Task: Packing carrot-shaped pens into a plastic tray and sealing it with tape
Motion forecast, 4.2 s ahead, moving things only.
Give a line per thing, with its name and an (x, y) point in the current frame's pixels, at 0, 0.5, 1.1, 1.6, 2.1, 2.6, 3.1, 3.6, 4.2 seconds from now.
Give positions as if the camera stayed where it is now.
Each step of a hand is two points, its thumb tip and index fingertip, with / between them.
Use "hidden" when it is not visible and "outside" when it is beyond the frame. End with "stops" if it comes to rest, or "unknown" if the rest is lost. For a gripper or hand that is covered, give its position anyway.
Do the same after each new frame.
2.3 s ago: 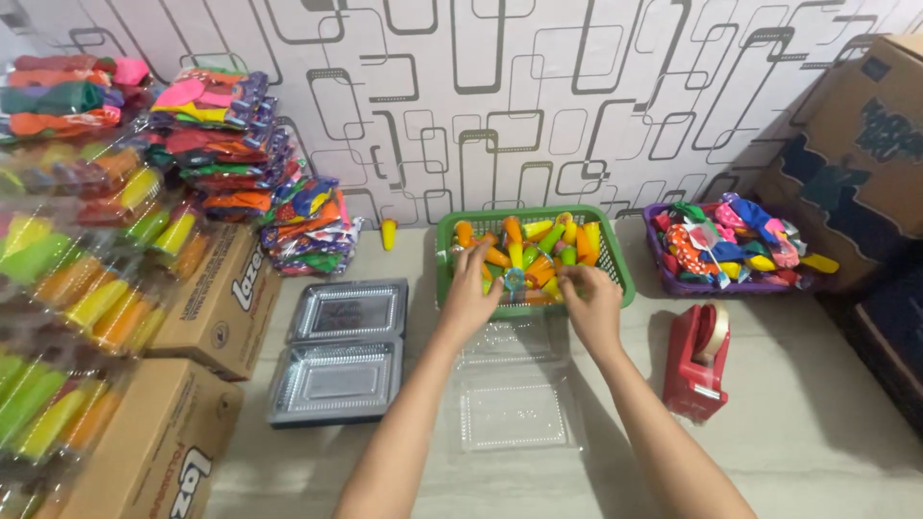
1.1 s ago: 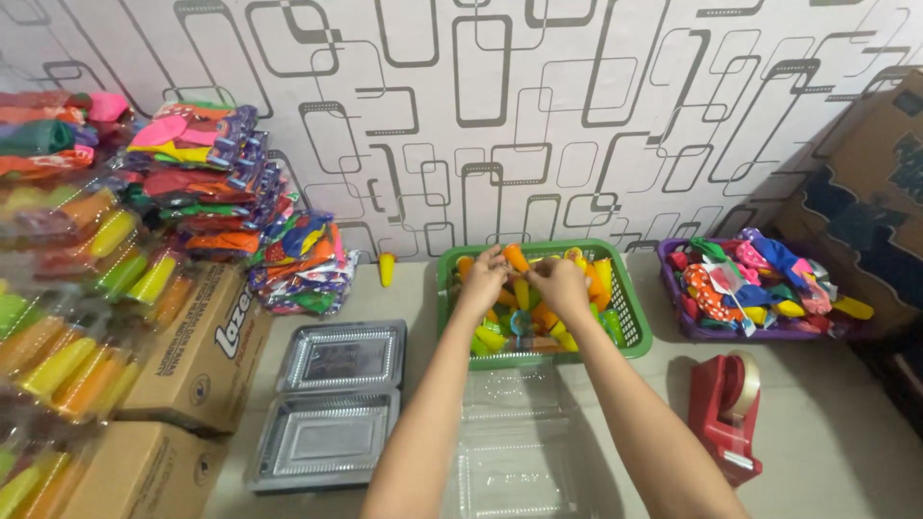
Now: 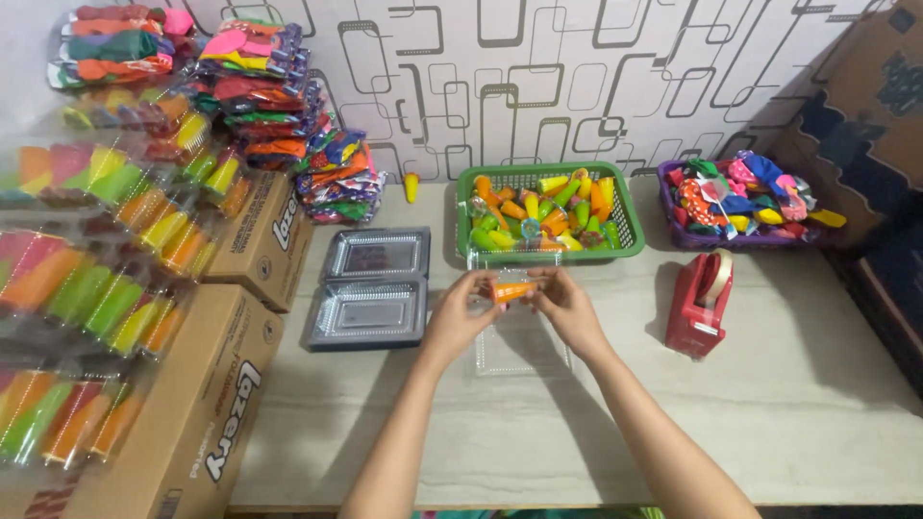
clear plastic clamshell tray: (519, 320) (519, 320) (526, 307) (520, 297) (516, 298) (517, 300) (516, 295) (515, 290) (523, 294)
orange carrot-shaped pen: (512, 291) (492, 331) (491, 335) (488, 324) (483, 322) (480, 320) (482, 320) (488, 327) (488, 327)
left hand: (506, 310)/(499, 275) (500, 353)/(481, 336) (496, 367)/(484, 337) (493, 355)/(481, 331) (494, 353)/(482, 321) (497, 354)/(484, 322) (498, 347)/(483, 316) (488, 278)/(482, 260) (548, 196)/(550, 196)
right hand: (528, 294)/(528, 272) (497, 335)/(495, 313) (494, 342)/(490, 319) (508, 345)/(500, 332) (500, 339)/(495, 331) (501, 341)/(497, 333) (528, 318)/(524, 312) (554, 262)/(553, 254) (595, 197)/(590, 188)

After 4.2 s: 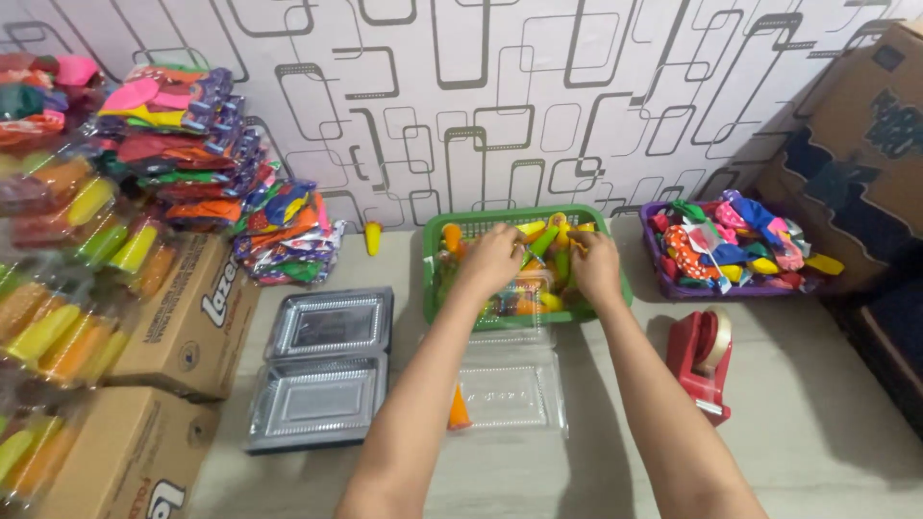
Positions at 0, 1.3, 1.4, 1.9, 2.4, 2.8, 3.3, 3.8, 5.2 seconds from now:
orange carrot-shaped pen: (459, 409) (459, 409) (459, 409) (459, 409) (459, 409) (455, 429) (451, 430) (453, 428) (455, 421)
green carrot-shaped pen: (544, 241) (550, 219) (549, 222) (518, 317) (475, 403) (470, 404) (463, 408) stops
left hand: (522, 253)/(525, 251) (528, 218)/(529, 215) (529, 221)/(530, 217) (495, 323)/(496, 320) (467, 384)/(474, 381) (459, 406)/(459, 397) (460, 450)/(455, 428) (456, 441)/(458, 428) (462, 429)/(461, 416)
right hand: (574, 247)/(568, 236) (564, 225)/(570, 213) (565, 227)/(570, 217) (538, 324)/(541, 308) (485, 409)/(489, 396) (479, 412)/(482, 399) (481, 412)/(481, 399) (480, 414)/(480, 404) (497, 397)/(495, 389)

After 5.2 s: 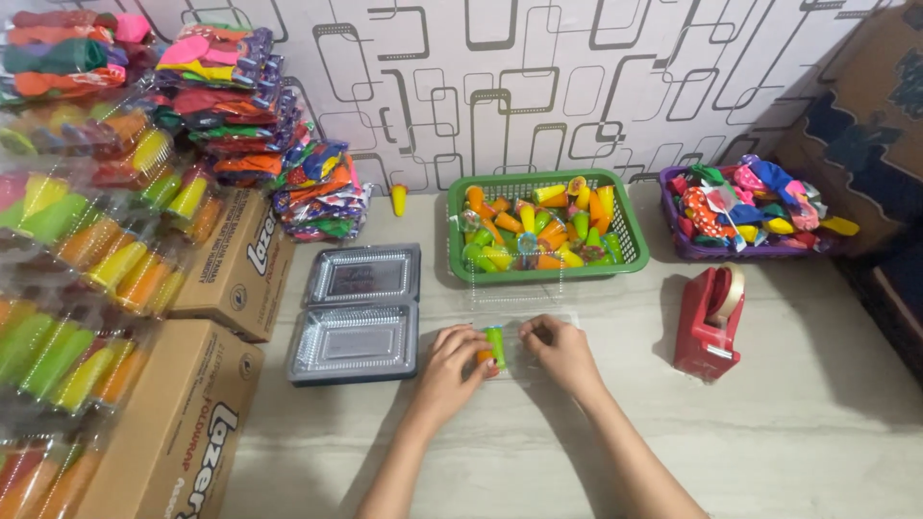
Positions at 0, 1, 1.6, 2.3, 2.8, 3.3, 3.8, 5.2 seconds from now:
green carrot-shaped pen: (495, 345) (513, 359) (513, 359) (513, 359) (513, 359) (513, 359) (513, 359) (496, 352)
orange carrot-shaped pen: (596, 206) (596, 206) (596, 206) (610, 219) (615, 208) (585, 245) (531, 321) (512, 360)
left hand: (492, 361)/(491, 350) (595, 248)/(596, 238) (602, 240)/(591, 237) (590, 232)/(584, 229) (607, 211)/(611, 192) (587, 241)/(592, 226) (532, 330)/(530, 303) (488, 379)/(488, 368)
right hand: (522, 338)/(521, 332) (628, 253)/(627, 248) (620, 244)/(620, 236) (622, 220)/(631, 212) (629, 215)/(639, 207) (582, 264)/(597, 253) (540, 331)/(535, 308) (527, 381)/(526, 372)

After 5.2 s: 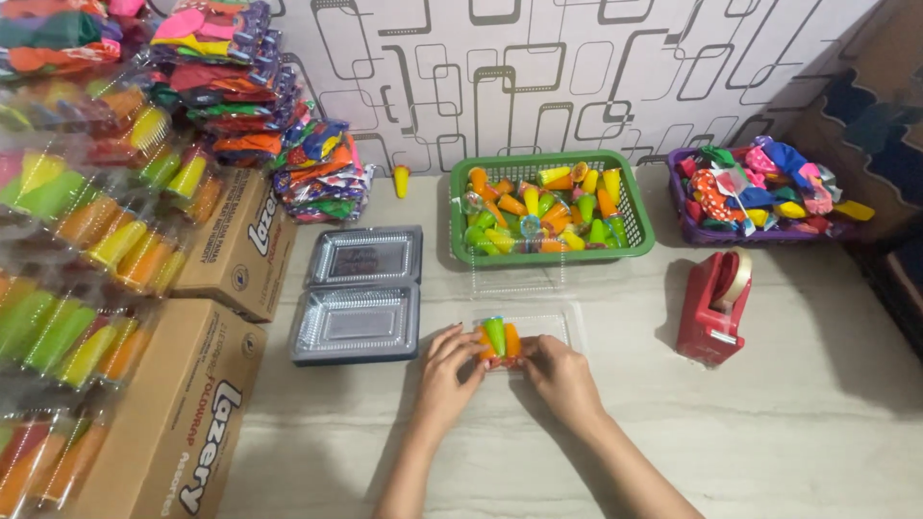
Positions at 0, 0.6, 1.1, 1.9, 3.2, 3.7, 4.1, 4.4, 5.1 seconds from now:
left hand: (486, 361)/(487, 350) (487, 361)/(492, 352) (489, 360)/(489, 348) (528, 307)/(532, 297) (565, 193)/(574, 196) (568, 202)/(578, 200) (575, 182)/(584, 182) (584, 175)/(583, 173) (572, 182)/(574, 180)
right hand: (527, 364)/(525, 355) (522, 361)/(520, 348) (538, 353)/(536, 337) (615, 292)/(617, 288) (609, 202)/(608, 199) (602, 200)/(605, 200) (598, 199)/(606, 189) (602, 186)/(607, 175) (590, 201)/(601, 192)

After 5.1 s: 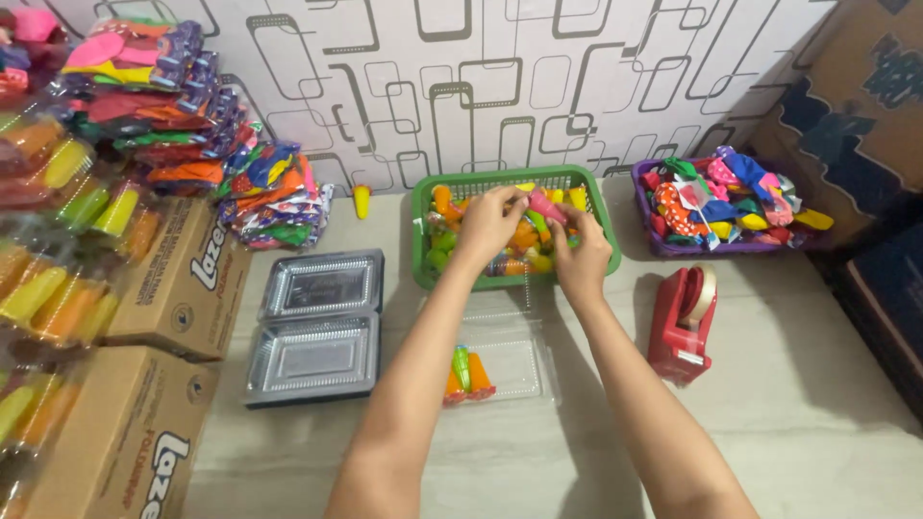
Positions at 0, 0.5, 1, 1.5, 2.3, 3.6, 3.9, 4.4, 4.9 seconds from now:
pink carrot-shaped pen: (545, 206) (494, 272) (486, 346) (482, 358) (488, 368) stops
left hand: (528, 201)/(530, 198) (482, 264)/(483, 251) (475, 339)/(478, 325) (480, 407)/(461, 346) (451, 411)/(447, 362) (464, 376)/(464, 349) (475, 347)/(477, 324) (469, 233)/(481, 224) (476, 245)/(481, 246)
right hand: (547, 219)/(558, 209) (483, 290)/(506, 276) (493, 350)/(501, 348) (487, 370)/(497, 365) (477, 404)/(487, 379) (526, 358)/(527, 347) (553, 313)/(558, 304) (567, 238)/(561, 229) (514, 259)/(514, 253)

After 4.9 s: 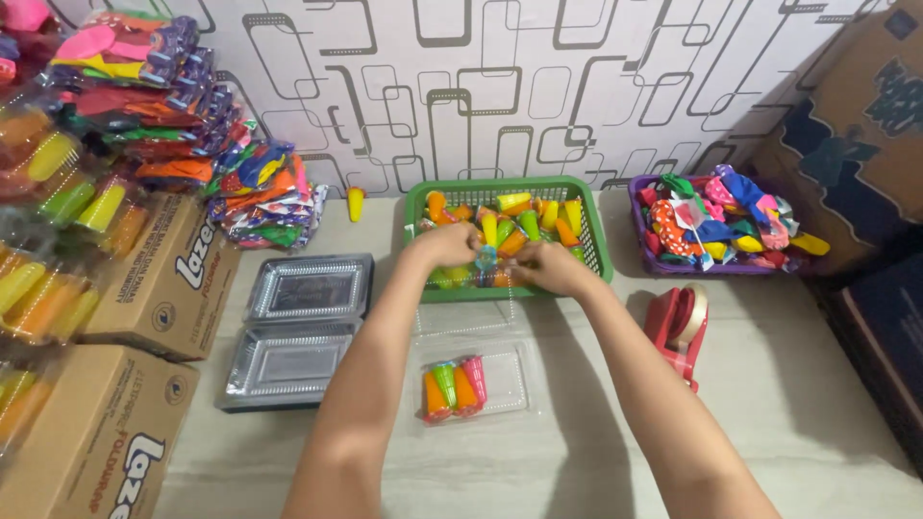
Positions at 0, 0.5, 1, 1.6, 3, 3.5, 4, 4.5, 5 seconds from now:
orange carrot-shaped pen: hidden hidden hidden hidden hidden hidden (507, 229) (514, 297) (496, 405)
left hand: (469, 256)/(474, 256) (484, 271)/(473, 263) (484, 279)/(483, 268) (473, 282)/(482, 270) (465, 257)/(461, 239) (469, 256)/(471, 247) (499, 247)/(497, 237) (501, 310)/(511, 293) (484, 405)/(496, 385)
right hand: (506, 271)/(506, 266) (500, 263)/(503, 269) (496, 275)/(503, 273) (510, 283)/(511, 269) (517, 257)/(516, 244) (503, 251)/(501, 239) (521, 230)/(525, 221) (535, 304)/(537, 280) (506, 426)/(508, 407)

